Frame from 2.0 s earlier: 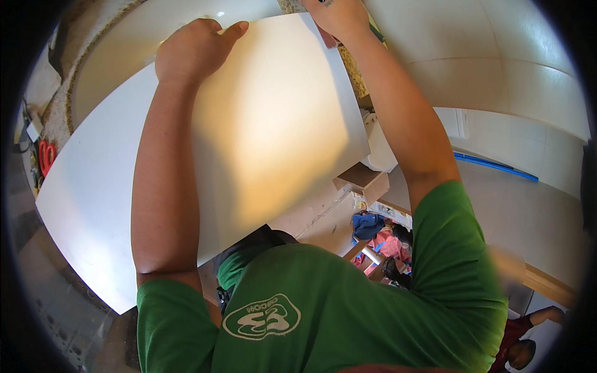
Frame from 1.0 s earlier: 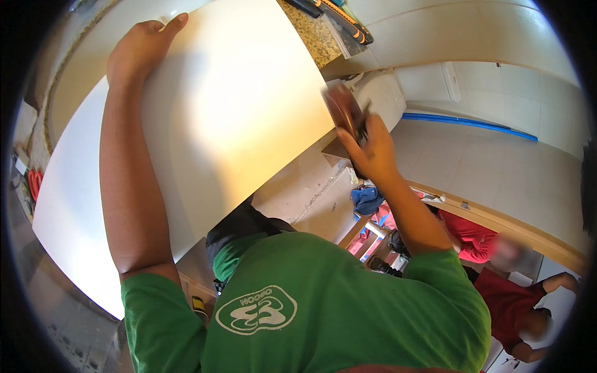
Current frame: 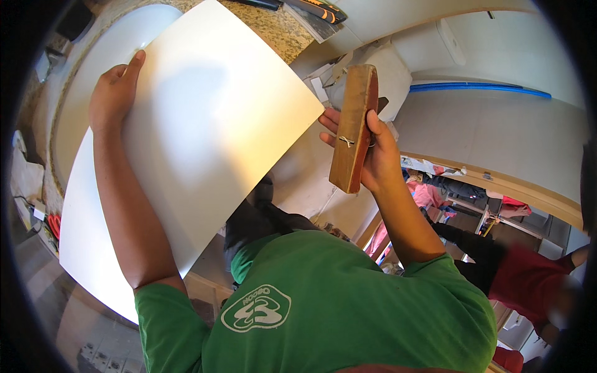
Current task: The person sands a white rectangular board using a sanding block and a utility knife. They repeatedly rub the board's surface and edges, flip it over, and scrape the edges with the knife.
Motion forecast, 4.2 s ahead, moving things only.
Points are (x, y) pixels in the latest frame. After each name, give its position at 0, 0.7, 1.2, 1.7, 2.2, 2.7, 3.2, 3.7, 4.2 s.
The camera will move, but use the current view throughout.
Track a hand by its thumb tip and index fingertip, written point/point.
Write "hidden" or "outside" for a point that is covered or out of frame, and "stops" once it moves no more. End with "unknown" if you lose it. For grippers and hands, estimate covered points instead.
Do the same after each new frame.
white rectangular board: (182, 145) (187, 143) (178, 142) (180, 137) (176, 145) (158, 168) (153, 180) stops
brown wooden sanding block: (354, 128) (357, 119) (306, 155) (312, 151) (367, 85) outside outside outside outside
left hand: (144, 53)/(130, 73) (140, 56)/(126, 89) (131, 58)/(120, 77) (133, 57)/(122, 77) (144, 56)/(132, 80) (149, 53)/(141, 78) (152, 54)/(146, 79) (149, 54)/(145, 77) (152, 53)/(146, 74)
right hand: (375, 109)/(343, 101) (368, 107)/(343, 96) (324, 173)/(328, 135) (333, 171)/(334, 134) (381, 71)/(351, 77) outside outside outside outside/(297, 1)

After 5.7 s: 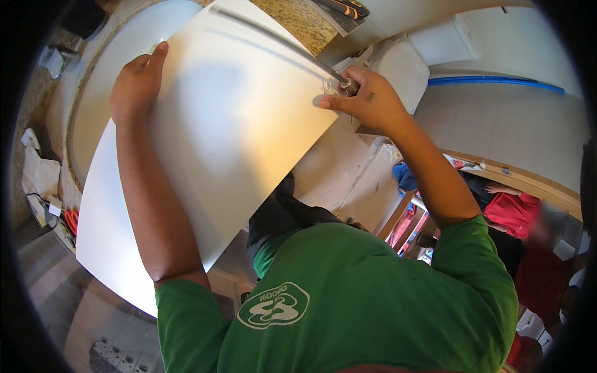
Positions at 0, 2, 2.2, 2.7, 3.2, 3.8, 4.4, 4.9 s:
white rectangular board: (198, 145) (186, 138) (186, 139) (197, 133) (207, 138) stops
long metal file with black handle: (322, 67) (348, 119) (341, 120) (365, 119) (358, 116) (353, 97) (337, 88) (349, 93)
left hand: (166, 45)/(153, 62) (147, 46)/(136, 61) (147, 47)/(137, 62) (155, 45)/(139, 57) stops
right hand: (327, 97)/(343, 89) (352, 115)/(331, 126) (344, 118)/(322, 130) (362, 123)/(346, 128) (361, 127)/(353, 142) (362, 106)/(364, 125) (350, 100)/(357, 116) (353, 91)/(359, 112)

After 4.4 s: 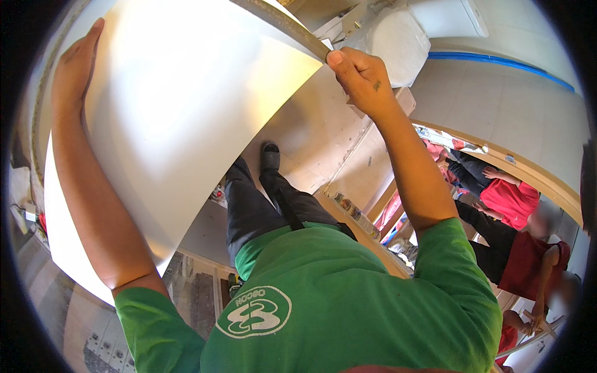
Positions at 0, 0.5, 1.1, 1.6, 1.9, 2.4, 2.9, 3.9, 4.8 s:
white rectangular board: (166, 117) (168, 114) (157, 107) (153, 113) (161, 105) (159, 104) stops
long metal file with black handle: (312, 44) (328, 50) (327, 57) (345, 68) (321, 93) (325, 55) (325, 65) (327, 46) (343, 38)
left hand: (103, 25)/(90, 41) (103, 26)/(88, 39) (98, 20)/(87, 38) (112, 5)/(95, 20) (124, 0)/(99, 13) (124, 1)/(100, 16) (127, 2)/(93, 18) (127, 0)/(96, 15) (126, 2)/(102, 17)
right hand: (331, 59)/(342, 81) (335, 48)/(344, 76) (317, 77)/(322, 32) (335, 95)/(336, 82) (325, 123)/(328, 87) (327, 73)/(330, 40) (330, 88)/(332, 53) (332, 68)/(332, 41) (338, 43)/(341, 22)

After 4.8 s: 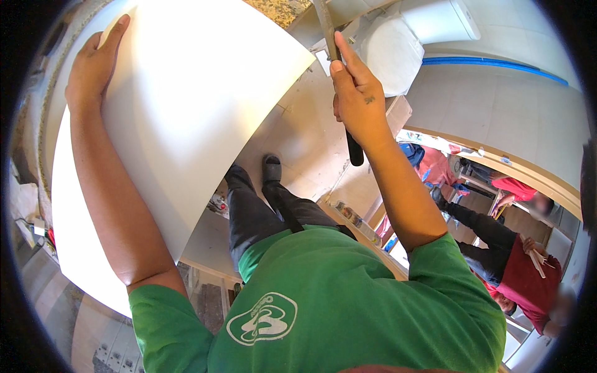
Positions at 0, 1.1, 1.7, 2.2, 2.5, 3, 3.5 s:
long metal file with black handle: (336, 61) (311, 106) (312, 82) (315, 107) (311, 76) (312, 93) (334, 99)
right hand: (331, 67)/(334, 44) (313, 125)/(312, 95) (315, 104)/(312, 75) (316, 121)/(312, 91) (315, 92)/(313, 66) (313, 108)/(312, 80) (332, 107)/(339, 80)

